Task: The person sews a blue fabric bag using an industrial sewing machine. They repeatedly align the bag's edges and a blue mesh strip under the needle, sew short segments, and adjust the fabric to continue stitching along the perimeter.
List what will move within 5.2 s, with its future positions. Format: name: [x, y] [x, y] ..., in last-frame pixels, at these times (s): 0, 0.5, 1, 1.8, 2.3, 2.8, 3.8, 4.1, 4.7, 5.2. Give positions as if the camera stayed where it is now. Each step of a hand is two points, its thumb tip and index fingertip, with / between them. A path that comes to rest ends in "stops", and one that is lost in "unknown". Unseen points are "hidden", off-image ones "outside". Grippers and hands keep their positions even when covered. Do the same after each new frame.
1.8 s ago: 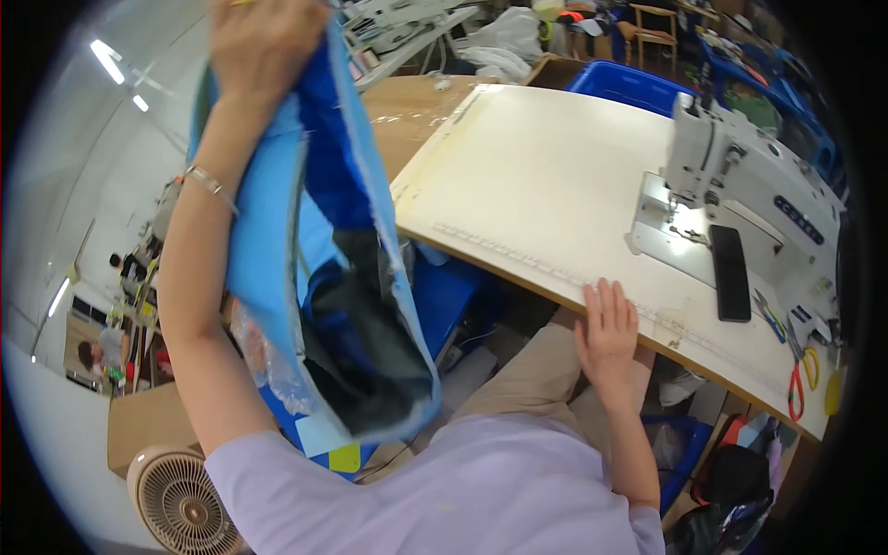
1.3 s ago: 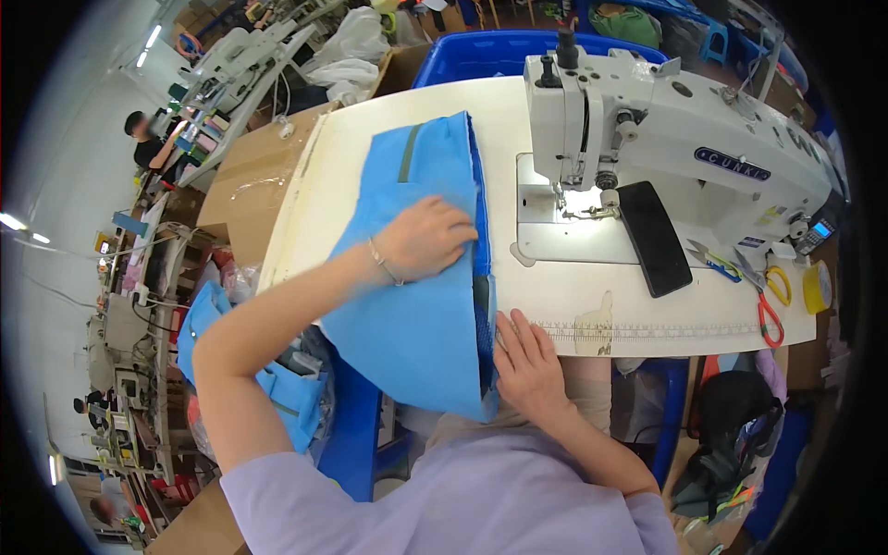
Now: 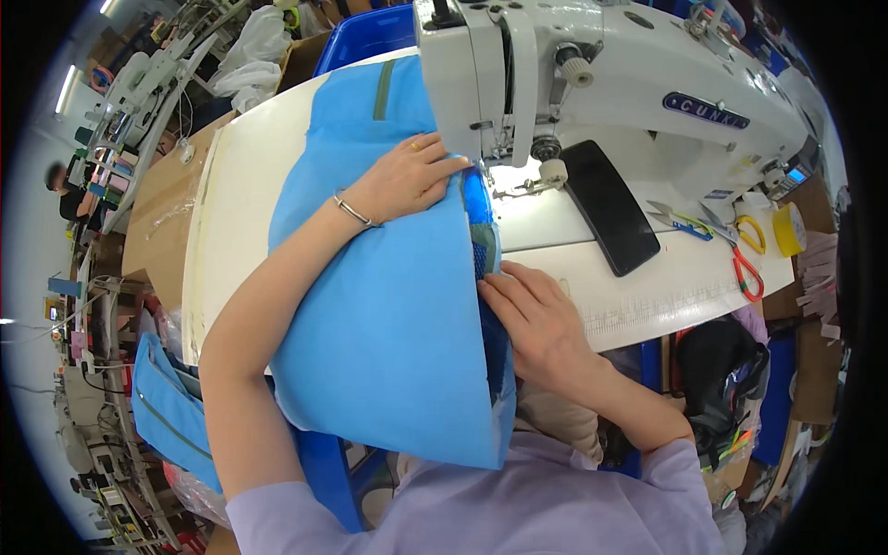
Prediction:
blue fabric bag with mesh lining: [393, 271] [393, 244] [403, 255] [382, 280] [366, 296] [379, 232] [403, 243] [411, 249] [425, 254] [382, 258]
left hand: [441, 182]/[462, 168] [442, 163]/[454, 148] [344, 198]/[339, 189] [447, 196]/[440, 186] [384, 225]/[390, 210] [375, 199]/[380, 181] [459, 287]/[468, 273] [456, 299]/[463, 304] [463, 309]/[469, 315] [444, 273]/[466, 258]
right hand: [509, 325]/[488, 282] [505, 308]/[486, 257] [501, 297]/[482, 254] [501, 316]/[480, 283] [467, 325]/[469, 308] [450, 290]/[457, 268] [448, 234]/[438, 217] [456, 223]/[443, 229] [466, 226]/[451, 230] [499, 219]/[487, 214]

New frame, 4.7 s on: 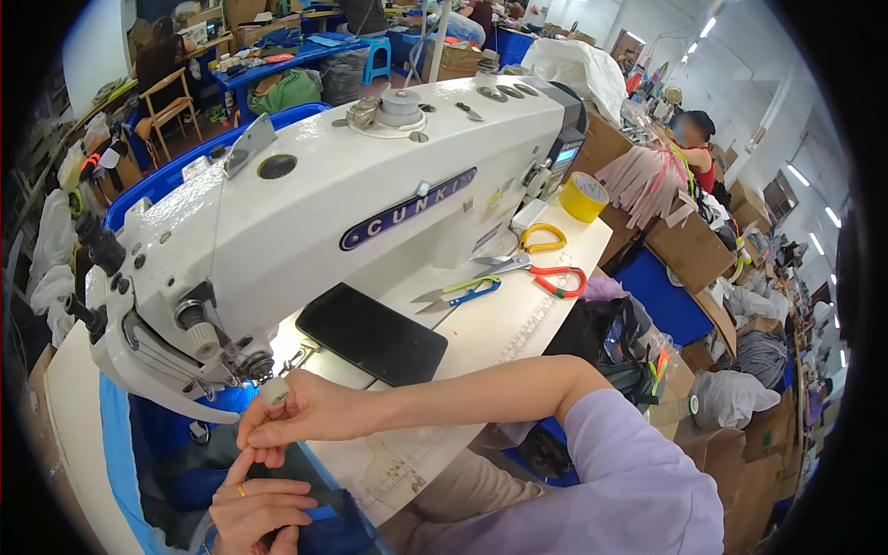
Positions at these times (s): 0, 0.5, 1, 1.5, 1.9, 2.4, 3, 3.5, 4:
blue fabric bag with mesh lining: [236, 486] [213, 495] [214, 500] [220, 508] [220, 516] [216, 516] [232, 507] [241, 510] [238, 513]
left hand: [294, 517]/[303, 516] [264, 487]/[271, 467] [253, 447]/[235, 422] [255, 447]/[256, 429] [254, 450]/[255, 433] [272, 483]/[269, 474] [244, 408]/[244, 401] [247, 406]/[241, 402] [244, 428]/[257, 402]
right hand: [252, 442]/[245, 447] [279, 412]/[269, 410] [279, 443]/[274, 440] [278, 451]/[276, 431] [275, 447]/[261, 426] [308, 457]/[299, 456] [329, 473]/[315, 456] stops

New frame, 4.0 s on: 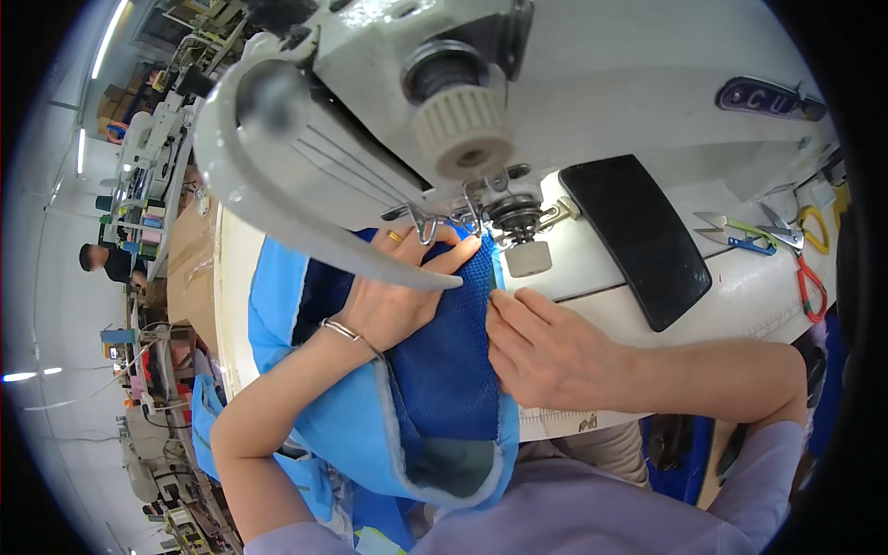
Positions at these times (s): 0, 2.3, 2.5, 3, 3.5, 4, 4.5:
blue fabric bag with mesh lining: [384, 361] [389, 322] [394, 312] [387, 318] [376, 326] [352, 342] [364, 332]
left hand: [442, 271]/[472, 248] [269, 397]/[260, 372] [292, 393]/[293, 381] [286, 395]/[303, 394] [290, 418]/[312, 378] [236, 402]/[218, 378] [445, 326]/[483, 312]
right hand: [507, 356]/[506, 330] [494, 390]/[499, 374] [488, 386]/[495, 375] [509, 426]/[493, 379] [513, 411]/[503, 365] [496, 424]/[485, 396] [507, 398]/[503, 380]

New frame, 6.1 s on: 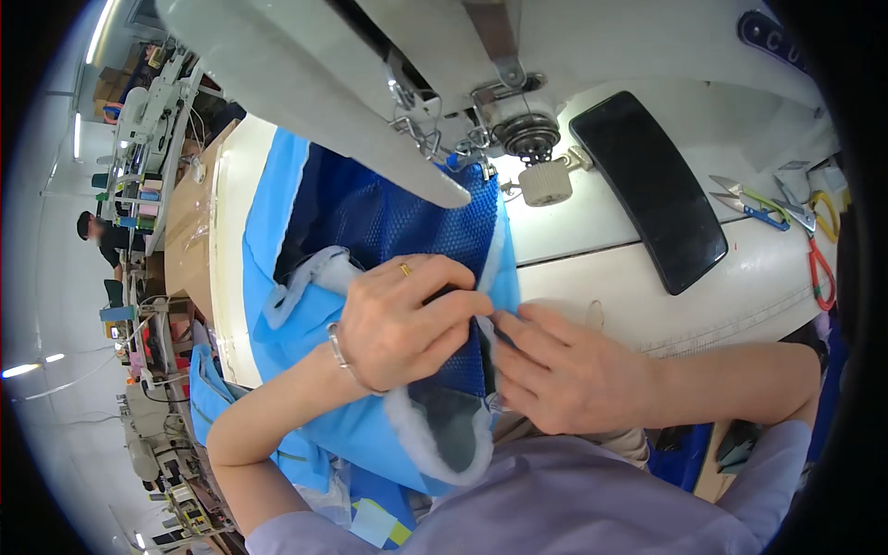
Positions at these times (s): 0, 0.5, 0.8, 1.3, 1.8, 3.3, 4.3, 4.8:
blue fabric bag with mesh lining: [370, 305] [372, 293] [370, 295] [359, 284] [344, 303] [352, 311] [364, 302] [368, 297]
left hand: [456, 313]/[481, 304] [451, 311]/[482, 296] [446, 360]/[462, 348] [452, 456]/[454, 415] [389, 434]/[387, 428] [407, 429]/[414, 421] [455, 285]/[487, 266] [458, 294]/[502, 267]
right hand: [513, 394]/[508, 361] [538, 386]/[521, 358] [536, 379]/[514, 350] [505, 362]/[492, 352] [495, 346]/[491, 342] [516, 321]/[507, 315] [506, 370]/[503, 356] [523, 373]/[519, 351]

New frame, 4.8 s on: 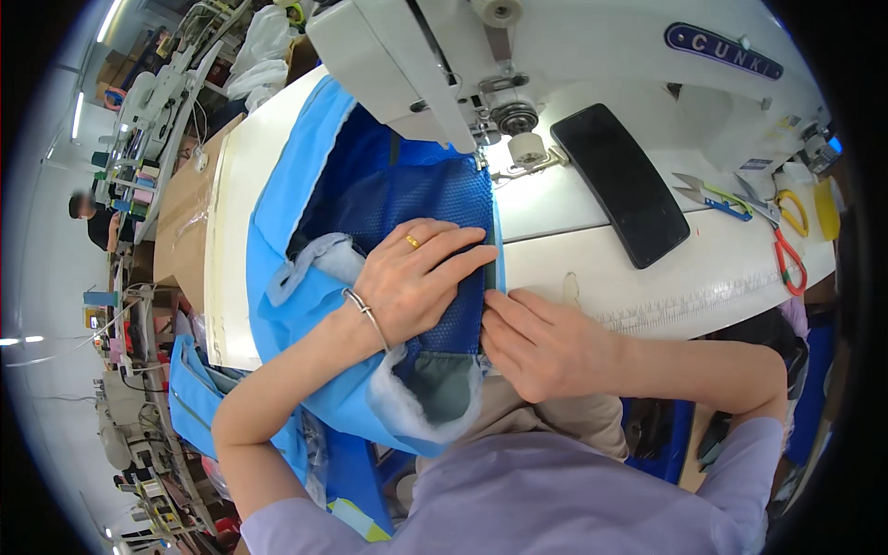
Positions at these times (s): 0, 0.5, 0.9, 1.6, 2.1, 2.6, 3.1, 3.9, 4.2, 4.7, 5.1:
blue fabric bag with mesh lining: [368, 271] [372, 271] [383, 267] [375, 269] [376, 269] [371, 265] [374, 252] [376, 241] [372, 251] [375, 258] [376, 238]
left hand: [449, 274]/[490, 247] [337, 234]/[332, 187] [287, 214]/[313, 225] [333, 241]/[344, 229] [287, 213]/[270, 187] [462, 263]/[490, 230] [455, 261]/[491, 230] [446, 203]/[481, 183] [445, 276]/[479, 246] [443, 284]/[490, 258] [449, 248]/[489, 232]
right hand: [507, 348]/[503, 326] [515, 344]/[512, 329] [512, 332]/[512, 325] [515, 325]/[513, 321] [509, 336]/[503, 328] [520, 340]/[509, 327] [527, 336]/[515, 317] [520, 273]/[508, 254] [521, 289]/[512, 270] [523, 320]/[513, 301] [526, 302]/[515, 285]

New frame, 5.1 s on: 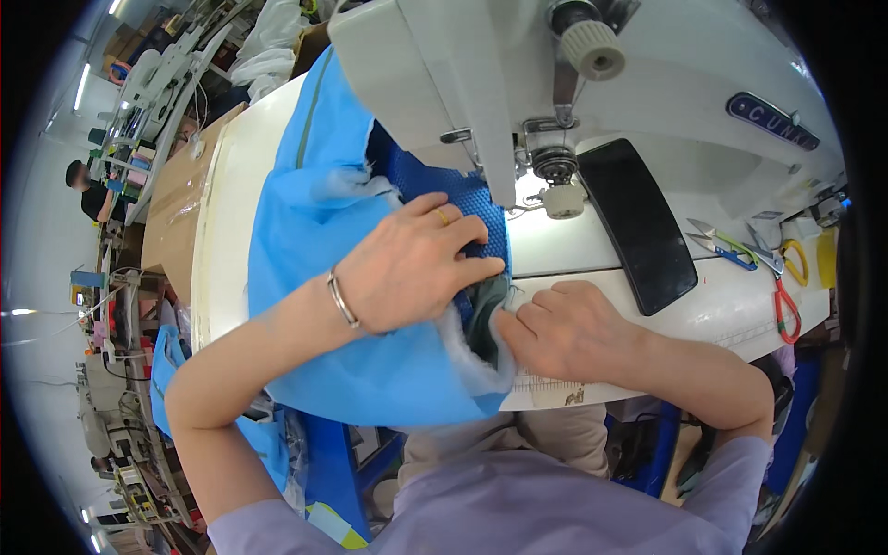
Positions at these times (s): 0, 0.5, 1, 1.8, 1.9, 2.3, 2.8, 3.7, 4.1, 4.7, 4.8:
blue fabric bag with mesh lining: [375, 257] [361, 243] [272, 339] [361, 312] [359, 309] [361, 332] [360, 334] [367, 312] [365, 312] [361, 319] [357, 315]
left hand: [451, 274]/[494, 262] [269, 235]/[268, 244] [185, 435]/[160, 422] [438, 265]/[456, 248] [436, 264]/[453, 244] [449, 256]/[455, 247] [449, 258]/[459, 252] [445, 279]/[479, 258] [472, 290]/[505, 291] [467, 475]/[475, 468] [489, 469]/[497, 467]
right hand: [524, 335]/[515, 318] [468, 338]/[480, 311] [460, 449]/[443, 430] [467, 413]/[477, 395] [449, 421]/[455, 410] [432, 463]/[463, 465] [437, 460]/[454, 463] [450, 462]/[465, 464] [452, 477]/[464, 469] stops

